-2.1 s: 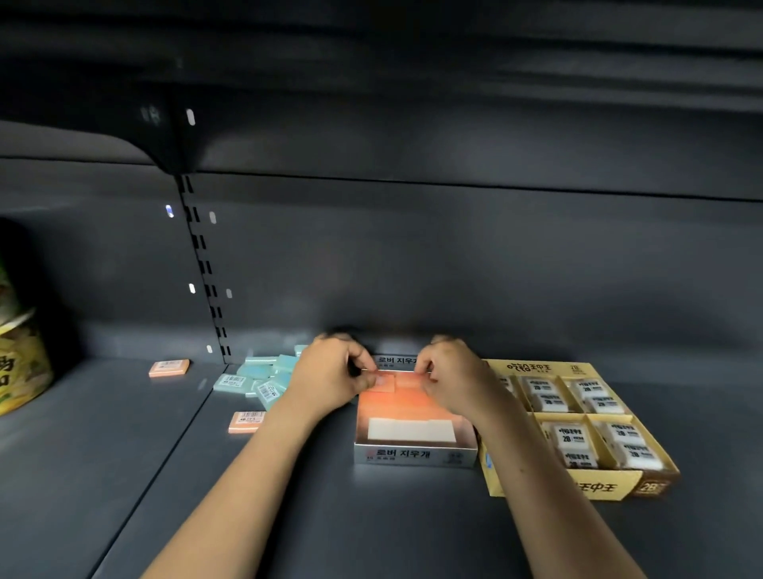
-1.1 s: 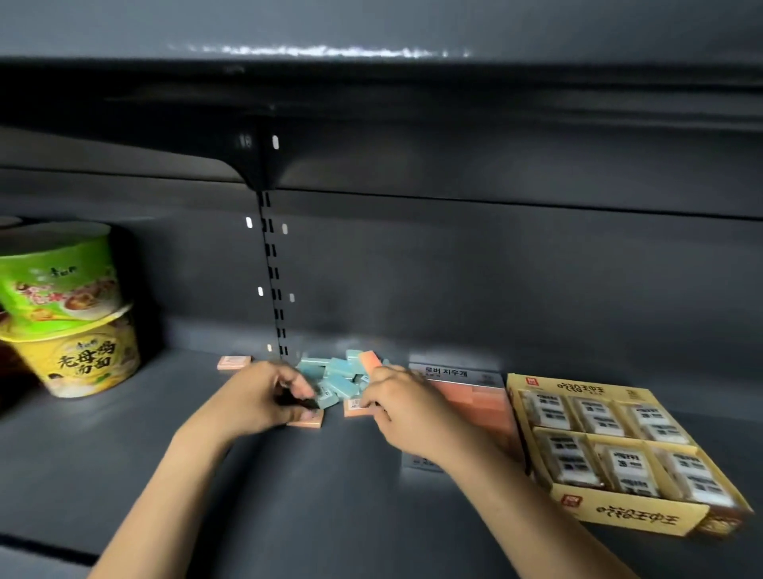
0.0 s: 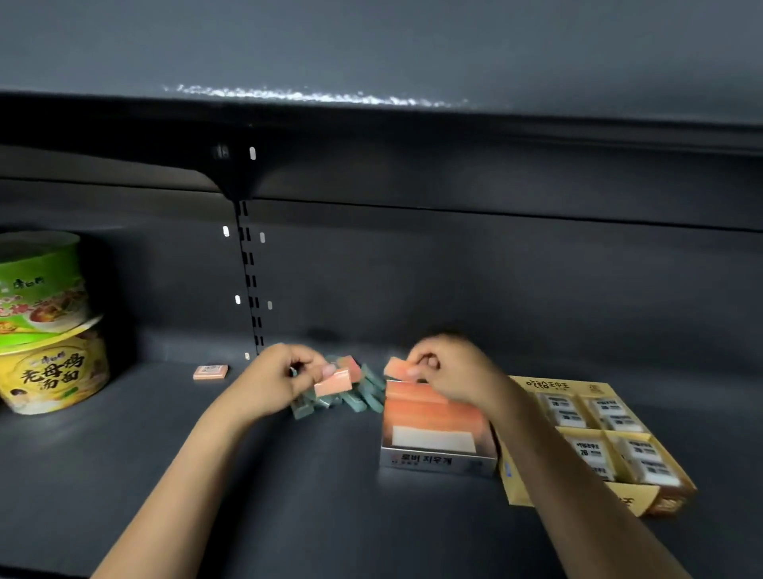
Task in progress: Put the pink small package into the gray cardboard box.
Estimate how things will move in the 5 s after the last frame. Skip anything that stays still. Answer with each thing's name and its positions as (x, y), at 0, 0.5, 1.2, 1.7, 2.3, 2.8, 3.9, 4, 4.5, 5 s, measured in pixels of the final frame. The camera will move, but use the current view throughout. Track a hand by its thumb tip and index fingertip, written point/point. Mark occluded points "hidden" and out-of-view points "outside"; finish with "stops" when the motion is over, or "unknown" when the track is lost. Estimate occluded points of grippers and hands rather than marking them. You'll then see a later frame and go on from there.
pink small package: (333, 382) (402, 404) (402, 407) (403, 407) (401, 405) hidden hidden hidden hidden hidden
pink small package: (401, 369) (465, 388) (459, 391) (459, 395) hidden hidden hidden hidden hidden hidden
pink small package: (211, 372) (211, 372) (211, 372) (211, 372) (211, 372) (207, 372) (331, 345) (371, 353) (437, 402) (422, 407)
pink small package: (349, 368) (349, 368) (349, 368) (349, 368) (349, 368) (343, 364) (422, 373) (441, 378) (474, 396) (470, 409)
left hand: (331, 370)/(334, 378) (410, 391)/(406, 395) (409, 409)/(406, 395) (405, 407)/(403, 394) (343, 353)/(342, 346) (215, 393)/(219, 368) (328, 330)/(335, 329) (368, 337)/(374, 334) (430, 385)/(443, 394) (433, 412)/(435, 403)
right hand: (408, 368)/(405, 368) (479, 374)/(468, 376) (462, 377)/(455, 377) (461, 380)/(455, 382) (434, 366)/(434, 371) (332, 372)/(357, 366) (422, 366)/(427, 377) (441, 372)/(442, 382) (480, 390)/(477, 405) (471, 401)/(465, 401)

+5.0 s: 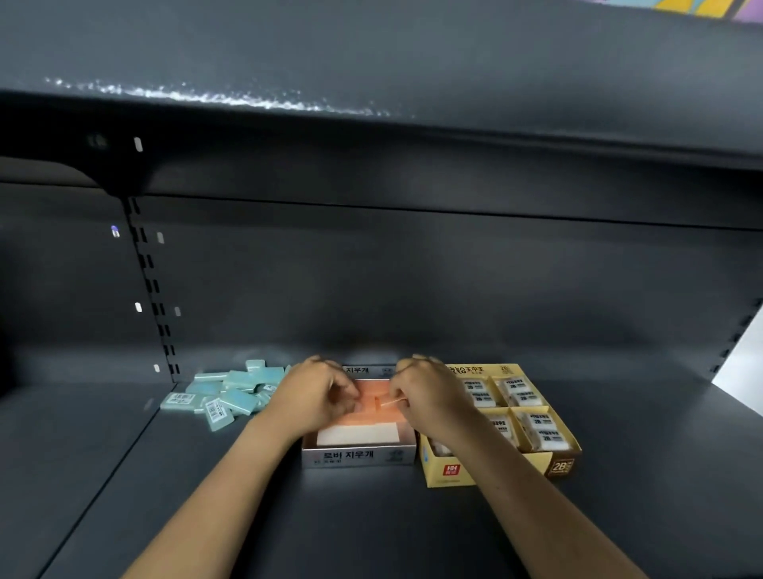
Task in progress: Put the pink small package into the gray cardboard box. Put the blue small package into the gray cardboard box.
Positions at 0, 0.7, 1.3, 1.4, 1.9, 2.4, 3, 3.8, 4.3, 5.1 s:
pink small package: (347, 404) (339, 408) (325, 410) (325, 410) hidden hidden hidden hidden hidden hidden
blue small package: (218, 413) (218, 413) (218, 413) (218, 413) (218, 413) (216, 410) (232, 361) (335, 426) (329, 431) (331, 432)
blue small package: hidden hidden hidden hidden hidden (261, 394) (310, 367) (366, 416) (364, 432) (362, 431)
left hand: (357, 407)/(360, 398) (352, 417)/(352, 395) (335, 399)/(330, 379) (293, 381)/(295, 363) (206, 410)/(202, 398) (233, 423)/(221, 387) (218, 347)/(247, 355) (329, 422)/(332, 419) (324, 419)/(323, 420) (325, 424)/(323, 414)
right hand: (394, 393)/(388, 393) (395, 396)/(388, 398) (394, 386)/(385, 395) (386, 382)/(377, 395) (266, 385)/(274, 387) (266, 390)/(273, 389) (322, 369)/(319, 370) (362, 407)/(362, 405) (363, 425)/(364, 428) (364, 424)/(364, 418)

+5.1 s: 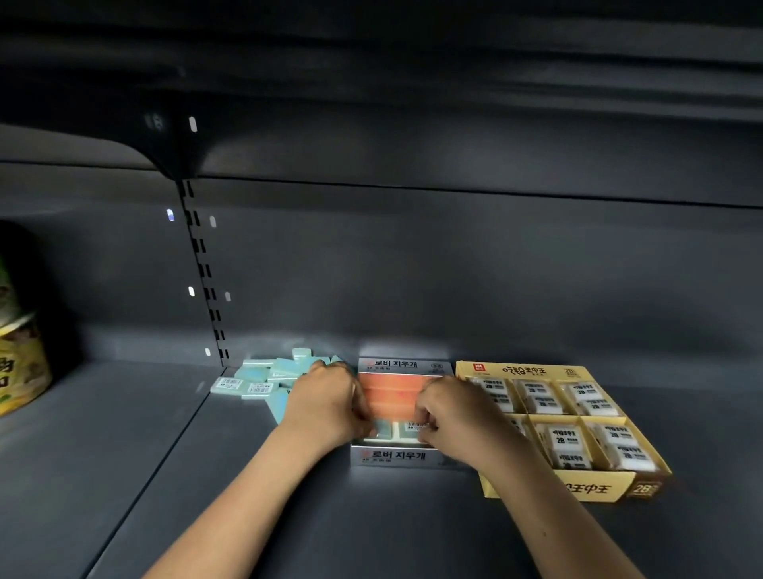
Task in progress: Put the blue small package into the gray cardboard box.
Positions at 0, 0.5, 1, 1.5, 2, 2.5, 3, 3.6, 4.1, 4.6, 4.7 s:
blue small package: (278, 404) (278, 404) (278, 404) (278, 404) (278, 404) (278, 407) (282, 407) (300, 387) (385, 428) (372, 427) (377, 435)
blue small package: hidden hidden hidden hidden hidden hidden (321, 382) (362, 355) (439, 409) (437, 421) (438, 422)
left hand: (373, 420)/(371, 409) (366, 412)/(360, 401) (367, 412)/(366, 406) (375, 414)/(368, 414) (243, 348)/(241, 347) (268, 416)/(301, 403) (287, 414)/(294, 390) (307, 403)/(298, 389) (389, 442)/(385, 420) (375, 439)/(371, 423) (370, 434)/(372, 429)
right hand: (415, 422)/(414, 416) (433, 419)/(418, 424) (422, 421)/(420, 429) (444, 421)/(411, 445) (402, 385)/(380, 397) (342, 378)/(329, 370) (327, 393)/(323, 369) (353, 370)/(359, 348) (426, 424)/(425, 402) (428, 437)/(427, 409) (432, 436)/(429, 407)

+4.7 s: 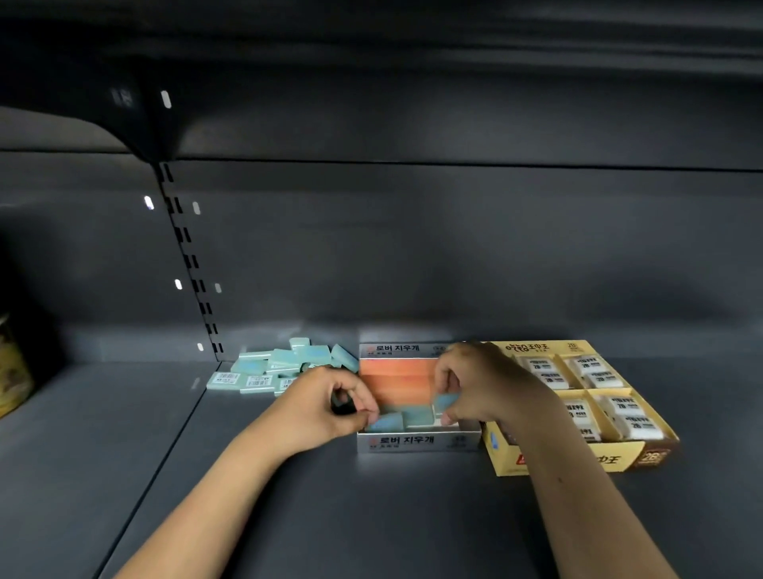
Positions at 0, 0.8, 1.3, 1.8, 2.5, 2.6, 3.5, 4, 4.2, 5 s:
blue small package: (446, 404) (435, 412) (431, 414) (430, 414) (430, 415) (430, 414) (449, 414) hidden hidden hidden
blue small package: (336, 391) (336, 391) (336, 391) (336, 391) (336, 391) (336, 391) (336, 391) (336, 391) (339, 379) (351, 330)
left hand: (377, 420)/(379, 415) (398, 400)/(420, 417) (398, 407)/(399, 426) (383, 409)/(385, 430) (384, 408)/(378, 430) (383, 409)/(374, 432) (339, 369)/(362, 399) (272, 356)/(276, 338) (288, 364)/(286, 339) (288, 362)/(282, 341)
right hand: (440, 418)/(436, 389) (437, 418)/(430, 393) (435, 419)/(428, 395) (441, 405)/(430, 389) (447, 378)/(446, 385) (450, 382)/(449, 391) (451, 376)/(431, 386) (354, 352)/(354, 361) (312, 380)/(331, 349) (358, 326)/(355, 331)

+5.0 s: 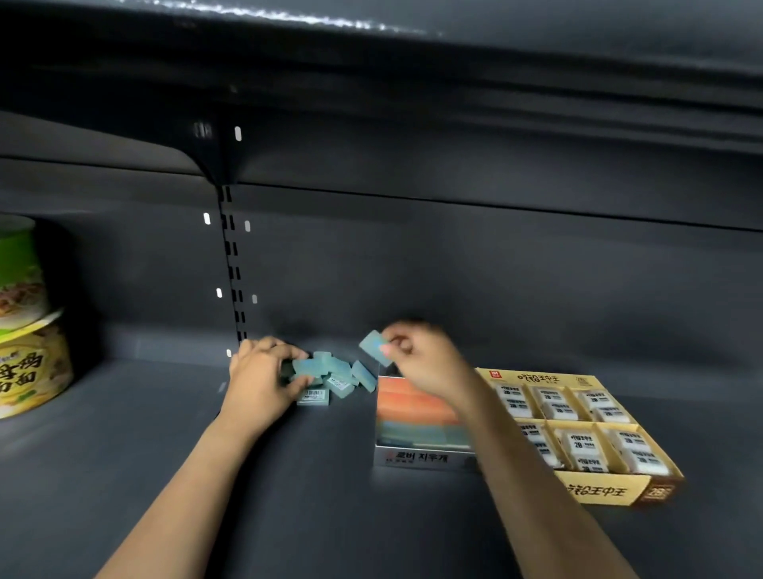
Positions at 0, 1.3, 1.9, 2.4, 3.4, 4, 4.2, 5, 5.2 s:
blue small package: (286, 371) (425, 434) (426, 437) (435, 439) (426, 439) (429, 439) hidden hidden hidden
blue small package: (377, 347) (460, 434) (458, 442) (462, 444) (459, 444) (468, 443) hidden hidden hidden
blue small package: hidden (278, 369) (278, 369) (278, 369) (278, 369) (278, 369) (278, 369) (278, 347) (298, 340)
blue small package: (310, 367) (310, 367) (310, 367) (310, 367) (310, 367) (310, 367) (310, 367) (327, 373) (341, 362)
left hand: (311, 374)/(307, 353) (416, 446)/(427, 429) (422, 441)/(434, 421) (433, 436)/(435, 419) (368, 420)/(427, 425) (301, 365)/(340, 360) (264, 358)/(279, 354) (290, 362)/(283, 342) (311, 357)/(306, 339)
right hand: (383, 345)/(379, 349) (456, 429)/(457, 424) (461, 423)/(452, 425) (461, 427)/(452, 432) (465, 421)/(441, 435) (449, 394)/(426, 411) (396, 363)/(375, 372) (337, 378)/(333, 355) (353, 352)/(348, 350)

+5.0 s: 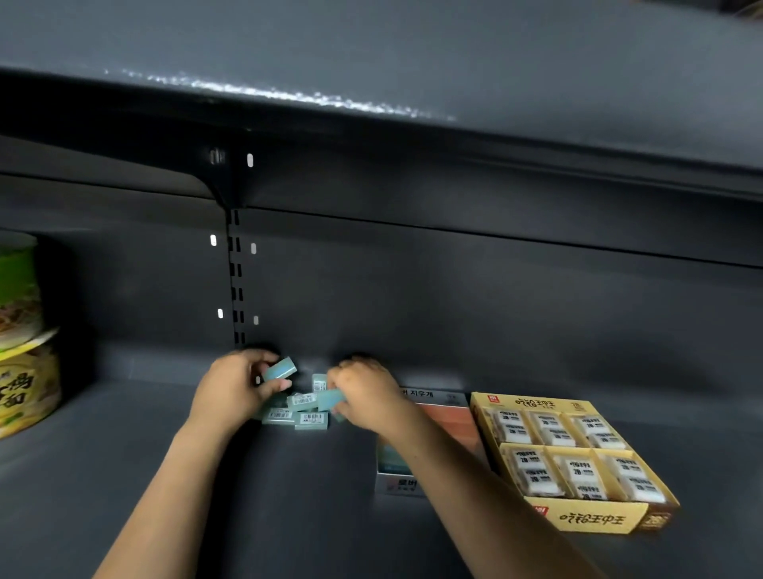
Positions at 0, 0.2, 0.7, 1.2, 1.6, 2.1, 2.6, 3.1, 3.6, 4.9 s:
blue small package: (279, 370) (301, 363) (402, 442) (402, 448) (400, 448) (395, 449) hidden hidden hidden hidden
blue small package: (330, 398) (345, 387) (448, 434) (429, 450) (426, 449) (429, 453) hidden hidden hidden hidden
blue small package: (279, 415) (279, 415) (279, 415) (279, 415) (279, 415) (279, 415) (279, 415) (281, 420) (283, 407) (400, 465)
blue small package: (365, 399) (365, 399) (365, 399) (365, 399) (365, 399) (365, 399) (354, 398) (348, 394) (375, 368) (460, 468)
left hand: (289, 385)/(282, 364) (312, 380)/(307, 362) (412, 460)/(410, 433) (403, 450)/(397, 446) (394, 443)/(392, 445) (324, 391)/(331, 384) (260, 422)/(265, 403) (277, 423)/(277, 418) (285, 400)/(277, 407) (390, 457)/(404, 463)
right hand: (336, 401)/(333, 378) (354, 376)/(348, 373) (452, 422)/(441, 424) (439, 439)/(435, 429) (435, 436)/(435, 432) (411, 401)/(413, 405) (365, 388)/(365, 382) (361, 388)/(357, 385) (379, 363)/(381, 359) (452, 461)/(461, 454)

